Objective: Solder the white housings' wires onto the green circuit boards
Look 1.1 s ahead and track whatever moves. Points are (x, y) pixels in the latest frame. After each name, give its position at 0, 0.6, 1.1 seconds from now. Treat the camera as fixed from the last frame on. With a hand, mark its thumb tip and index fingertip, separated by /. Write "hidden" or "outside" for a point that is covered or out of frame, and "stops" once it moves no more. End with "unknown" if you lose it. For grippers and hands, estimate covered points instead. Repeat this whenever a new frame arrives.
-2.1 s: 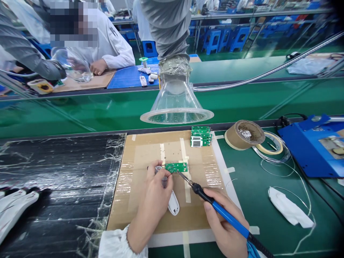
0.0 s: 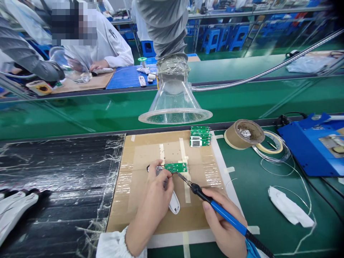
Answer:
blue soldering iron: (221, 212) (222, 212) (264, 192)
right hand: (205, 201)/(200, 192) (205, 201)/(199, 193) (245, 177)/(244, 166)

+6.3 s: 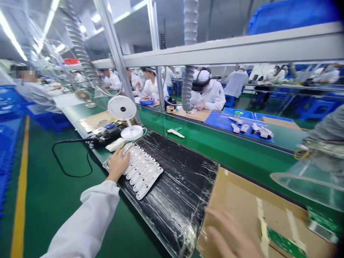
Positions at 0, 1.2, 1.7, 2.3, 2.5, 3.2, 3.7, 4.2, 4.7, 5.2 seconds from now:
row of white wired housings: (140, 170) (180, 170) (189, 174) (186, 174) stops
white wired housing: (150, 183) (207, 187) (223, 199) (227, 205) (232, 209) outside outside outside (248, 238) (244, 233)
left hand: (128, 152)/(124, 149) (171, 163)/(165, 156) (183, 165)/(176, 157) (229, 195)/(229, 188) (241, 194)/(238, 194) (260, 218)/(262, 225) (291, 249)/outside (279, 235)/(276, 245) (271, 217)/(270, 225) (266, 215)/(267, 221)

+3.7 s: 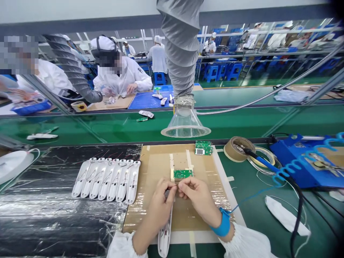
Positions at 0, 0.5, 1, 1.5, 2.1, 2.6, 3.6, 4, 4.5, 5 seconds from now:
blue soldering iron: (268, 165) (268, 165) (270, 163) (218, 183) (213, 189) (213, 188) (214, 188) (213, 189) (216, 189) (217, 186)
white wired housing: (166, 224) (164, 217) (153, 200) (153, 197) (153, 198) (152, 197) (150, 196) (149, 195) (149, 196) (154, 197)
left hand: (175, 186)/(177, 193) (171, 181)/(171, 189) (168, 172)/(169, 177) (169, 171)/(169, 175) stops
right hand: (177, 183)/(179, 189) (226, 170)/(227, 169) (262, 157)/(266, 155) (210, 178)/(208, 176) (203, 185)/(200, 181) (204, 184)/(200, 181) (205, 184)/(202, 181) (204, 185)/(201, 181) (206, 184)/(203, 180) (209, 182)/(205, 178)

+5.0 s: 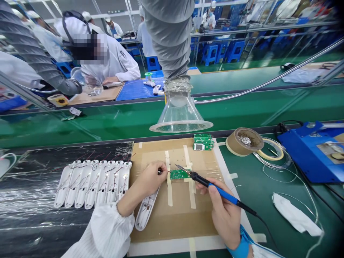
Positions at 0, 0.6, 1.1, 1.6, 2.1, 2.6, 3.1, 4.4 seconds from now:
left hand: (164, 171)/(165, 176) (153, 182)/(156, 182) (164, 177)/(165, 182) (162, 175)/(164, 182) stops

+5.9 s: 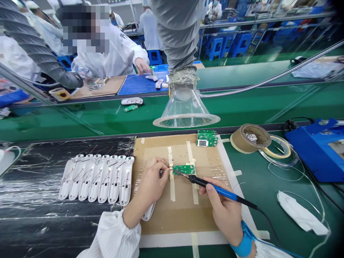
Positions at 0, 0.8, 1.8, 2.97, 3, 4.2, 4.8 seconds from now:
blue soldering iron: (219, 190) (221, 190) (220, 191) (223, 191) (223, 190) (184, 202) (190, 194)
white wired housing: (152, 197) (152, 197) (150, 196) (150, 196) (150, 196) (166, 199) (170, 200)
left hand: (166, 169)/(167, 176) (165, 169)/(166, 176) (166, 170)/(168, 175) (166, 170)/(169, 176) (166, 170)/(169, 175) (161, 194)/(160, 172) (170, 191)/(177, 195)
right hand: (207, 184)/(202, 180) (211, 183)/(205, 180) (209, 184)/(203, 181) (213, 185)/(207, 179) (213, 185)/(207, 178) (176, 207)/(172, 204) (181, 195)/(177, 192)

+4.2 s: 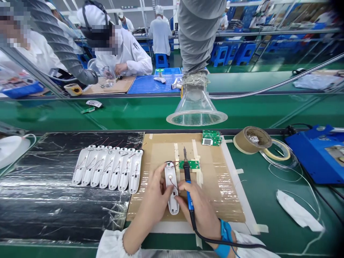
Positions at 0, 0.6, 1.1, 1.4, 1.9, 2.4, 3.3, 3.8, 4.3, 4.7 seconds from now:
blue soldering iron: (189, 192) (196, 184) (216, 190) (228, 195) (233, 201) (233, 202) (280, 187) (268, 187) (235, 194) (236, 200)
white wired housing: (172, 188) (176, 189) (177, 187) (184, 184) (183, 184) (183, 184) (183, 184) (182, 184) (183, 183) (184, 182)
left hand: (167, 184)/(167, 164) (176, 182)/(183, 186) (178, 176)/(183, 179) (180, 171)/(185, 173) (180, 170)/(183, 172) (181, 170)/(183, 172) (180, 170)/(182, 173) (180, 170)/(182, 172) (182, 170)/(185, 171) (180, 168)/(183, 169)
right hand: (181, 196)/(178, 193) (187, 185)/(183, 182) (208, 188)/(209, 168) (216, 192)/(216, 176) (218, 194)/(217, 186) (218, 194)/(215, 187) (260, 175)/(262, 165) (252, 174)/(253, 163) (222, 187)/(220, 174) (222, 191)/(218, 182)

